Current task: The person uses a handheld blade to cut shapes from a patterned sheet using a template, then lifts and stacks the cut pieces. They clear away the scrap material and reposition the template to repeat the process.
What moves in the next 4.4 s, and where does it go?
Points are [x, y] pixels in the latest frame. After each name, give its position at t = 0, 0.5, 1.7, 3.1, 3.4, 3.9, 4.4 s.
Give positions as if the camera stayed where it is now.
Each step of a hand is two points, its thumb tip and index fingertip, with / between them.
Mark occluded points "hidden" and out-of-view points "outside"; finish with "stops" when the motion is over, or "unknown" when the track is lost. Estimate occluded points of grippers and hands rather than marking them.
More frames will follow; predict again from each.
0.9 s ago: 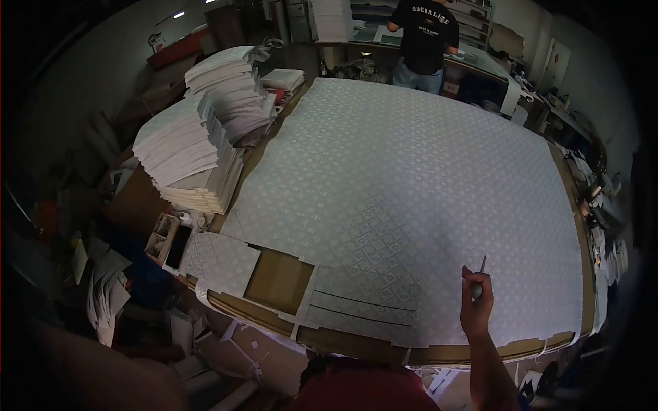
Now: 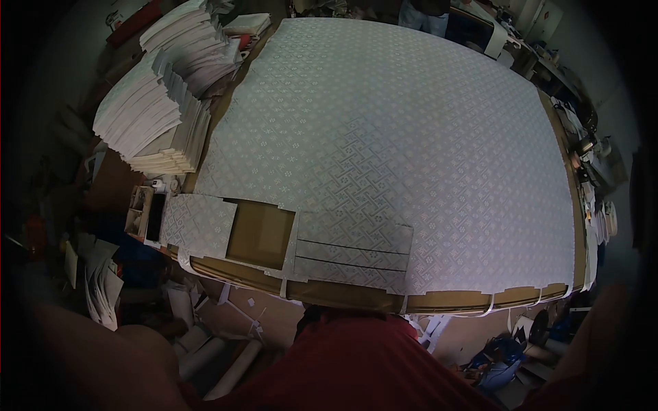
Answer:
slim handheld blade: hidden hidden hidden [412, 245] [468, 247] [487, 258] [491, 260]
clear template with two black lines: [353, 255] [353, 255] [353, 255] [360, 251] [421, 249] [449, 249] [447, 248]
cut piece of patterned sheet: [353, 255] [353, 255] [353, 255] [353, 255] [353, 255] [346, 250] [190, 224]
left hand: [136, 374]/[49, 335] [134, 380]/[55, 350] unknown

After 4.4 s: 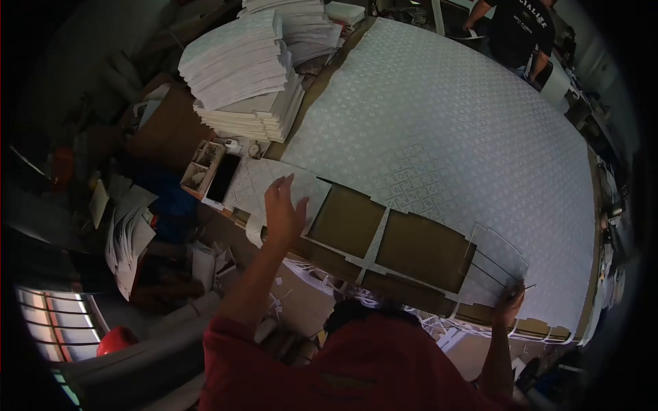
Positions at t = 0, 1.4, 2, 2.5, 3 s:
slim handheld blade: [524, 289] [529, 293] [536, 294] stops
clear template with two black lines: [495, 269] [517, 287] [512, 285] [515, 284] [520, 287]
left hand: [305, 200]/[291, 177] [474, 292]/[476, 267] [478, 300]/[482, 274] [468, 300]/[479, 277] [473, 301]/[484, 279]
right hand: [511, 288]/[519, 282] [509, 306]/[522, 296] [517, 304]/[526, 295] [515, 309]/[527, 301] [514, 314]/[525, 306]

